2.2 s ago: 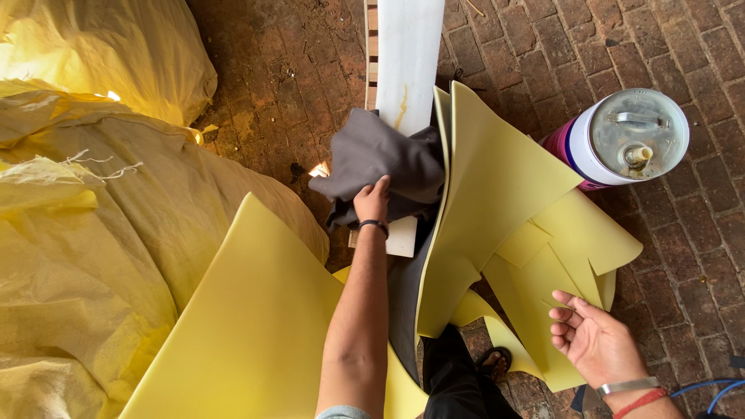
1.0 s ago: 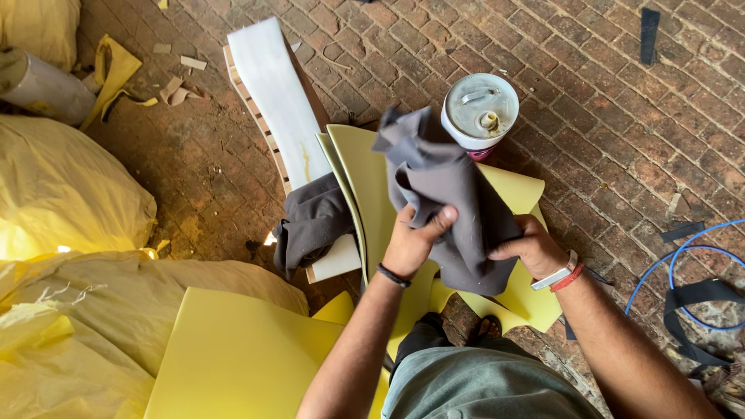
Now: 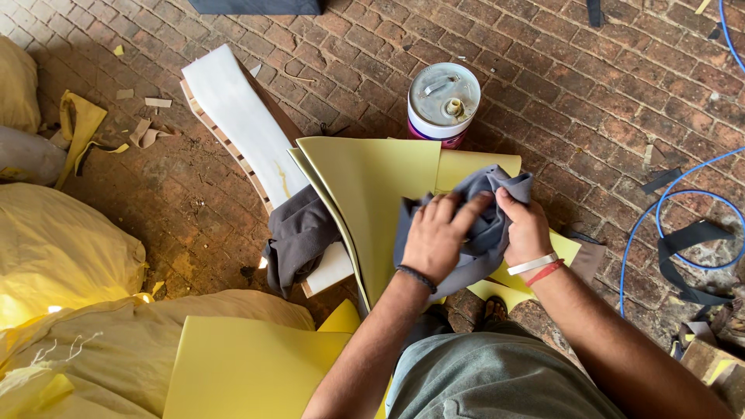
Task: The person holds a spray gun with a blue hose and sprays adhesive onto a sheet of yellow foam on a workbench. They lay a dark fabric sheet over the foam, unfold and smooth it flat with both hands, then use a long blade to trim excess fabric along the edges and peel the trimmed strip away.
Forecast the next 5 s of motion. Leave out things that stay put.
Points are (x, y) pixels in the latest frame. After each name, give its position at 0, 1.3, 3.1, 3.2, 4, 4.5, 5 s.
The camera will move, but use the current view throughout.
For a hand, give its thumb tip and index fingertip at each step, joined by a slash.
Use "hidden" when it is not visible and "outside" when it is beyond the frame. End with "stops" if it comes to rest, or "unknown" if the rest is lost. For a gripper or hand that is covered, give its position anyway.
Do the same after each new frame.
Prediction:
dark grey fabric sheet: (475, 227) (666, 318) outside outside outside outside outside
left hand: (453, 229)/(473, 198) (596, 329)/(614, 263) outside outside outside outside outside
right hand: (503, 188)/(493, 182) (724, 330)/(738, 297) unknown

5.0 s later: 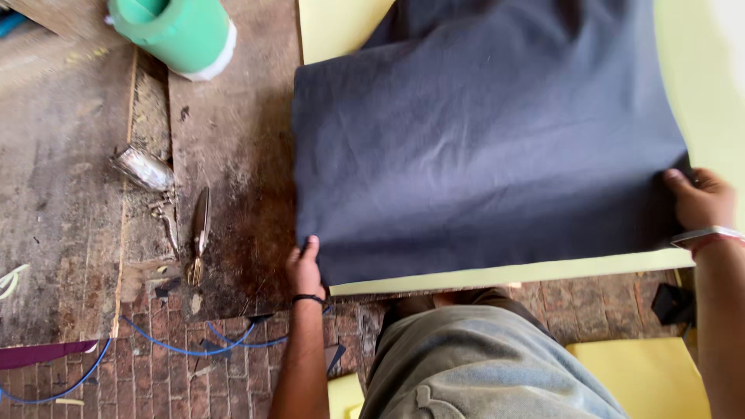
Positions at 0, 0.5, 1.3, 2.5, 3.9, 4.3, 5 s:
dark grey fabric sheet: (489, 151) (466, 168) (460, 169) (462, 167) (461, 131) (461, 123) (454, 84)
left hand: (313, 233)/(317, 238) (335, 250)/(334, 254) (331, 254)/(323, 258) (327, 272)/(318, 275) (412, 241)/(410, 220) (363, 170)/(344, 148) (357, 110)/(339, 83)
right hand: (668, 165)/(669, 171) (633, 215)/(631, 214) (637, 244)/(642, 243) (635, 251)/(644, 252) (481, 220)/(480, 192) (447, 193)/(452, 164) (415, 84)/(413, 66)

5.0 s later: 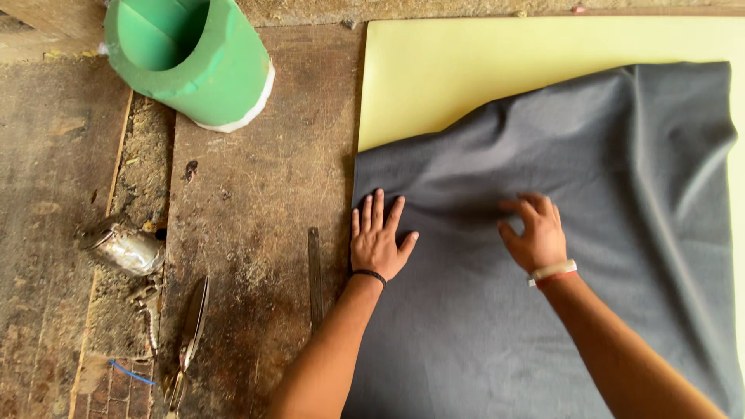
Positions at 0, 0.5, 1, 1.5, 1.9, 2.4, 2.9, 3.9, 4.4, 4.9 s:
dark grey fabric sheet: (553, 250) (544, 272) (531, 300) (513, 294) (499, 256) (480, 197) (513, 225) (549, 235) stops
left hand: (416, 231)/(400, 193) (417, 235)/(399, 201) (418, 234)/(397, 211) (419, 237)/(399, 214) (416, 219)/(398, 182) (419, 207)/(400, 169) (450, 117)/(429, 80) (562, 188)/(563, 146) (628, 145)/(630, 100) (622, 144)/(622, 100)
right hand: (497, 224)/(500, 202) (453, 185)/(444, 182) (433, 201)/(456, 200) (445, 194)/(446, 185) (445, 90)/(433, 80) (400, 71)/(404, 63) (556, 97)/(554, 77) (603, 175)/(635, 139) (701, 125)/(719, 126) (744, 125)/outside

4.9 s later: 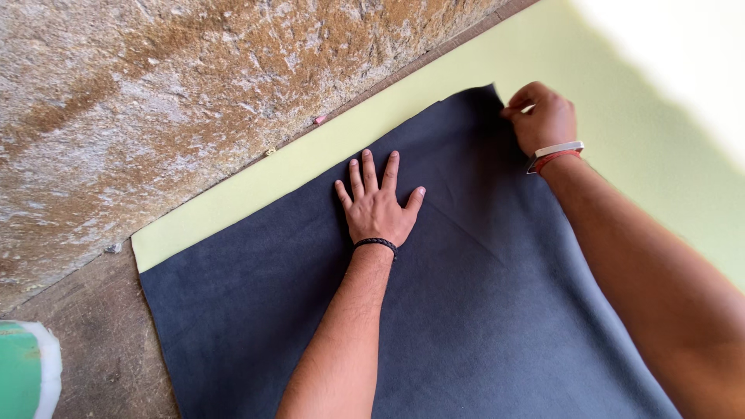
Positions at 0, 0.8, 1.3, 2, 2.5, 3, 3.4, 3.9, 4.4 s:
dark grey fabric sheet: (413, 320) (417, 325) (491, 389) outside outside outside stops
left hand: (419, 190)/(392, 152) (410, 198)/(389, 161) outside/(512, 371) outside outside outside outside outside outside
right hand: (509, 112)/(519, 102) (451, 336)/(449, 281) outside/(641, 378) outside outside outside outside outside outside

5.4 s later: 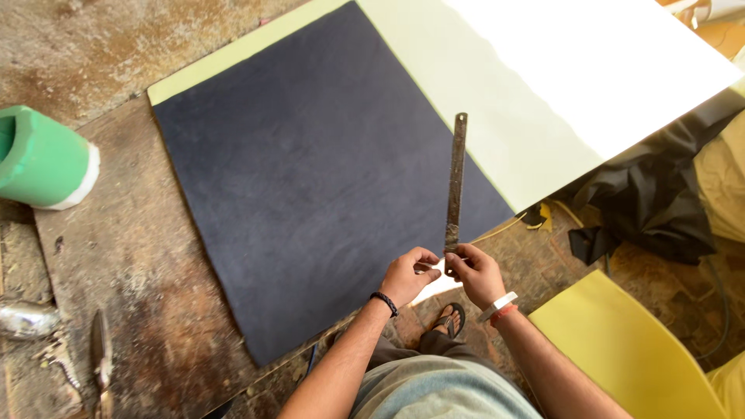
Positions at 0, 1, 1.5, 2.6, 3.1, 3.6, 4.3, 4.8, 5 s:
long metal blade: (455, 192) (388, 29) (366, 8) outside (384, 37) (415, 85) (475, 174) (540, 237) (570, 204)
left hand: (434, 271)/(431, 262) (374, 83)/(352, 67) (364, 39)/(345, 24) (363, 36)/(344, 19) (375, 64)/(359, 46) (433, 152)/(415, 129) (477, 237)/(465, 212) (472, 241)/(466, 215) (474, 241)/(468, 219)
right hand: (449, 256)/(446, 255) (416, 91)/(421, 88) (388, 53)/(388, 46) (381, 46)/(381, 42) (413, 88)/(410, 83) (445, 140)/(443, 132) (502, 228)/(499, 219) (575, 292)/(568, 277) (590, 269)/(590, 256)

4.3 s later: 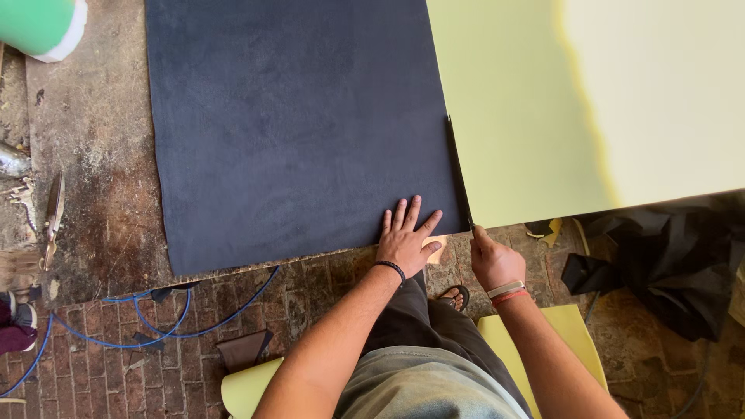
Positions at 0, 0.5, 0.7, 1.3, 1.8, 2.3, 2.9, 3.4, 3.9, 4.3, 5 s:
dark grey fabric sheet: (303, 116) (303, 116) (303, 116) (303, 116) (303, 116) (303, 116) (303, 116) (293, 90) (300, 82) (292, 78) (383, 99)
long metal blade: (460, 175) (491, 271) (540, 250) (684, 161) (744, 103) outside (619, 53) (468, 83) (449, 34) outside (403, 85)
large yellow foam sheet: (582, 105) (582, 105) (582, 105) (550, 66) (536, 67) (575, 45) (575, 19) stops
left hand: (440, 242)/(440, 210) (432, 245)/(439, 214) (433, 246)/(439, 219) (502, 257)/(517, 203) (538, 208)/(556, 182) (605, 184)/(650, 165) (489, 194)/(483, 194) (386, 210)/(400, 215) (370, 184)/(380, 197) (299, 150)/(307, 182) (60, 186)/(45, 130)
right hand: (472, 243)/(475, 232) (515, 341)/(517, 324) (541, 328)/(551, 315) (634, 227)/(633, 229) (725, 179)/(722, 183) outside (665, 122)/(659, 105) (507, 146)/(503, 144) (456, 95)/(454, 101) outside outside

